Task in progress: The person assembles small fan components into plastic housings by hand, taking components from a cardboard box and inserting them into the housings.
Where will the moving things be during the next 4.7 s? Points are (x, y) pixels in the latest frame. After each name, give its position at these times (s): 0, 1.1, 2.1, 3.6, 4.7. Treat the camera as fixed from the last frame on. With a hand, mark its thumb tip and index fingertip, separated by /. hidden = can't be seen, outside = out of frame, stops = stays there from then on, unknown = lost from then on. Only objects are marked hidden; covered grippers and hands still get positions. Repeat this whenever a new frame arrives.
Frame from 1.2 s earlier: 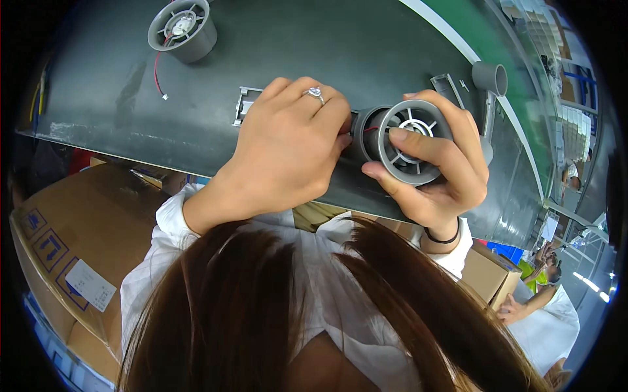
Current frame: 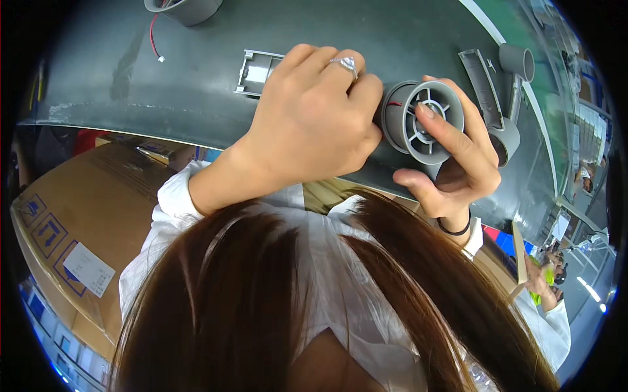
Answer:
gray round fan motor insert with red wire: (429, 122) (412, 130) (401, 162) (391, 108) (385, 113)
gray plastic fan housing with handle: (383, 114) (363, 108) (375, 113) (350, 98) (344, 109)
left hand: (357, 109)/(353, 98) (337, 121)/(347, 107) (342, 131)/(329, 124) (298, 113)/(326, 112) (288, 112)/(285, 111)
right hand: (400, 159)/(419, 103) (394, 167)/(406, 117) (370, 174)/(432, 127) (369, 134)/(392, 61) (369, 138)/(400, 66)

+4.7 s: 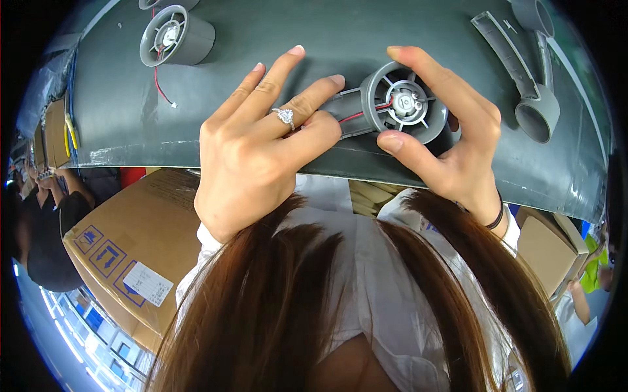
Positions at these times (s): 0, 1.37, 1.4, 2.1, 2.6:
right hand: (389, 134)/(400, 50) (404, 142)/(439, 65) (400, 143)/(431, 68) (430, 205)/(440, 98) unknown

